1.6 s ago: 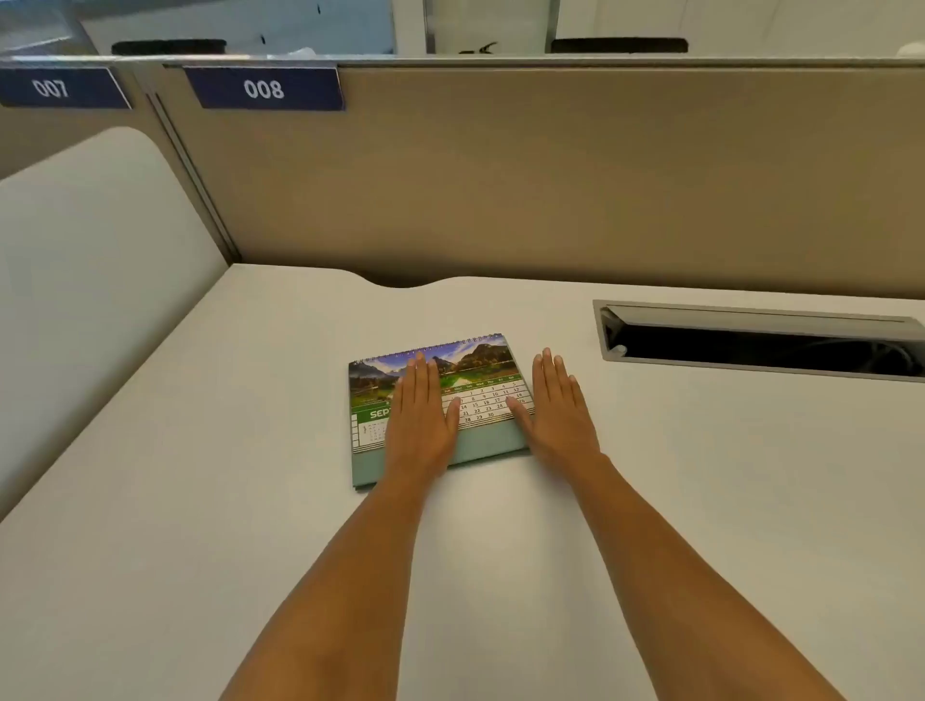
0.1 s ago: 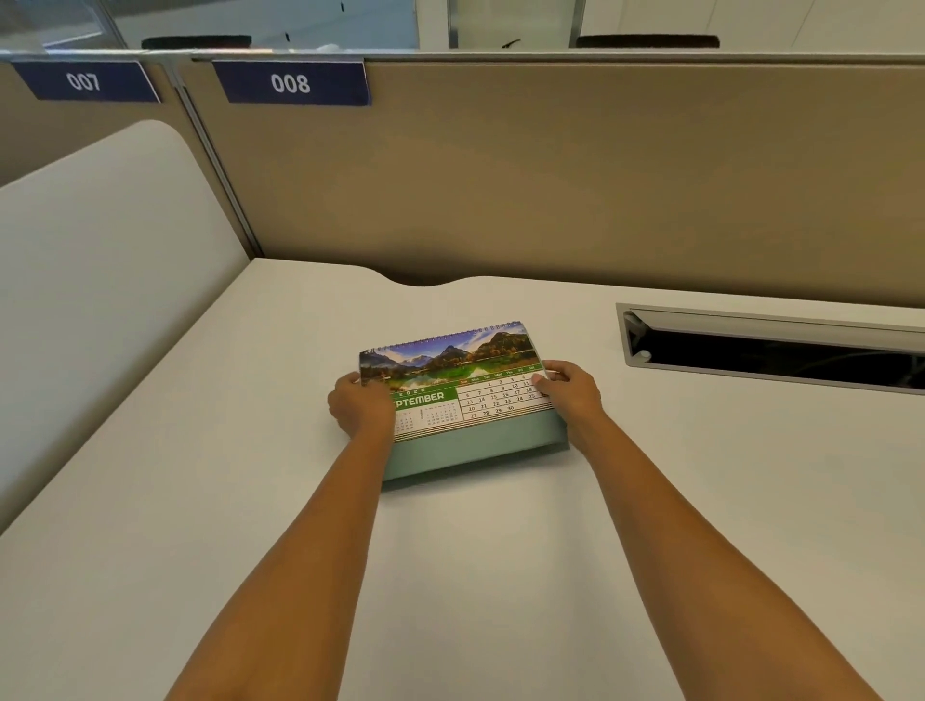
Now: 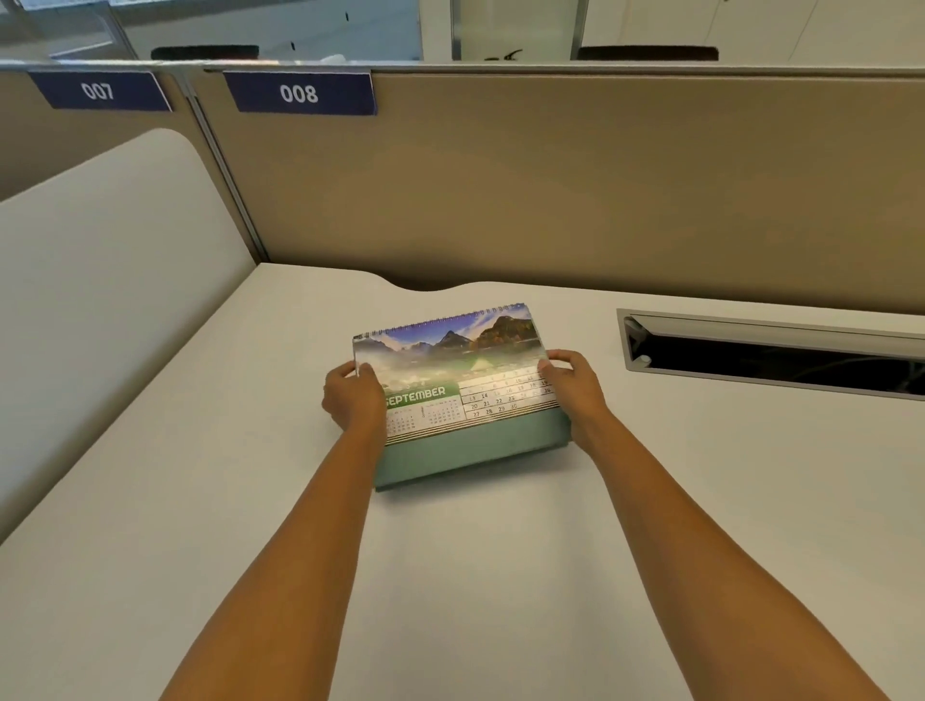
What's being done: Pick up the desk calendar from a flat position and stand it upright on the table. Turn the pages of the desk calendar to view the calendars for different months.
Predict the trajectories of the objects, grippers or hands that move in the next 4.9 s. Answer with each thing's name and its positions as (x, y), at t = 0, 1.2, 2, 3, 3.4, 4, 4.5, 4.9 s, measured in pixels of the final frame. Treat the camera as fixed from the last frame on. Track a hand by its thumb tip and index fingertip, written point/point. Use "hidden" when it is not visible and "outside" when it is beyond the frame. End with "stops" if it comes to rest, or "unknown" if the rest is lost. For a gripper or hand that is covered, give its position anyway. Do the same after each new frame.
spiral-bound desk calendar: (461, 395) (424, 391) stops
left hand: (360, 364)/(354, 363) (285, 332)/(297, 364) (293, 328)/(284, 341) (286, 333)/(289, 339) (236, 336)/(292, 353) (305, 345)/(297, 345) (306, 347)/(295, 343) (290, 333)/(306, 352)
right hand: (543, 360)/(544, 356) (539, 291)/(522, 328) (504, 283)/(525, 302) (516, 264)/(515, 260) (545, 327)/(534, 327) (513, 323)/(516, 299) (507, 301)/(516, 300) (510, 269)/(529, 325)

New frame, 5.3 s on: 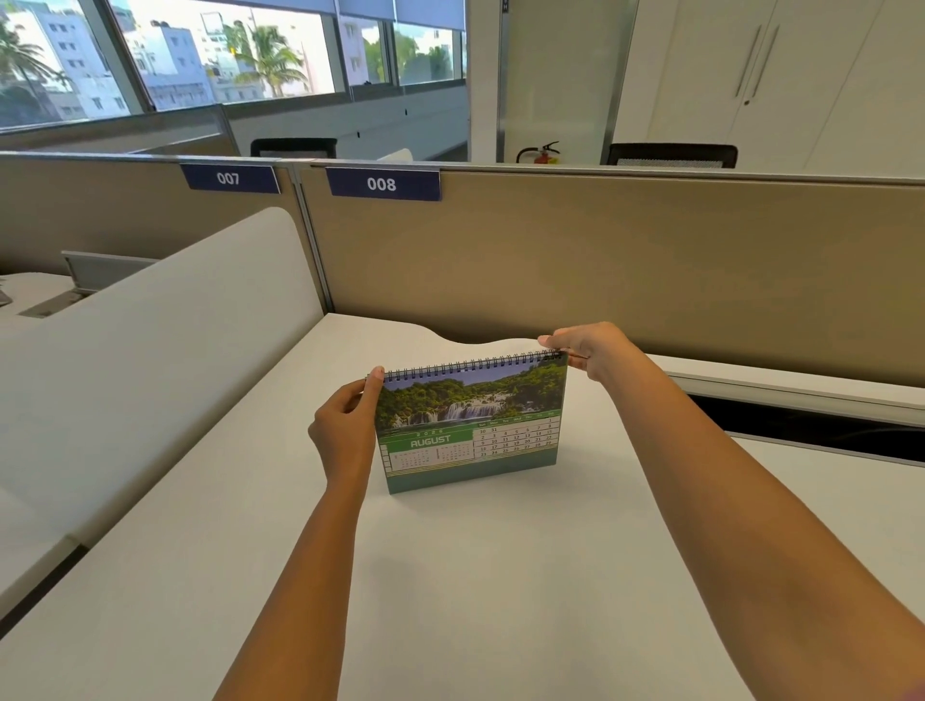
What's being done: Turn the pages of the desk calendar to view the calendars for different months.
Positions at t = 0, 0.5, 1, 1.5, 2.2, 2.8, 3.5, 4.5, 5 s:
left hand: (374, 370)/(378, 381) (375, 371)/(377, 382) (372, 371)/(371, 374) (366, 387)/(378, 374) (384, 384)/(370, 374) (384, 385)/(367, 374) (378, 391)/(371, 378) (381, 386)/(367, 376) (370, 373)/(372, 378)
right hand: (532, 341)/(547, 344) (542, 336)/(548, 335) (562, 314)/(553, 322) (557, 317)/(551, 332) (541, 349)/(561, 353) (541, 336)/(543, 334) (563, 358)/(548, 350) (547, 365)/(556, 353) (550, 354)/(549, 353)

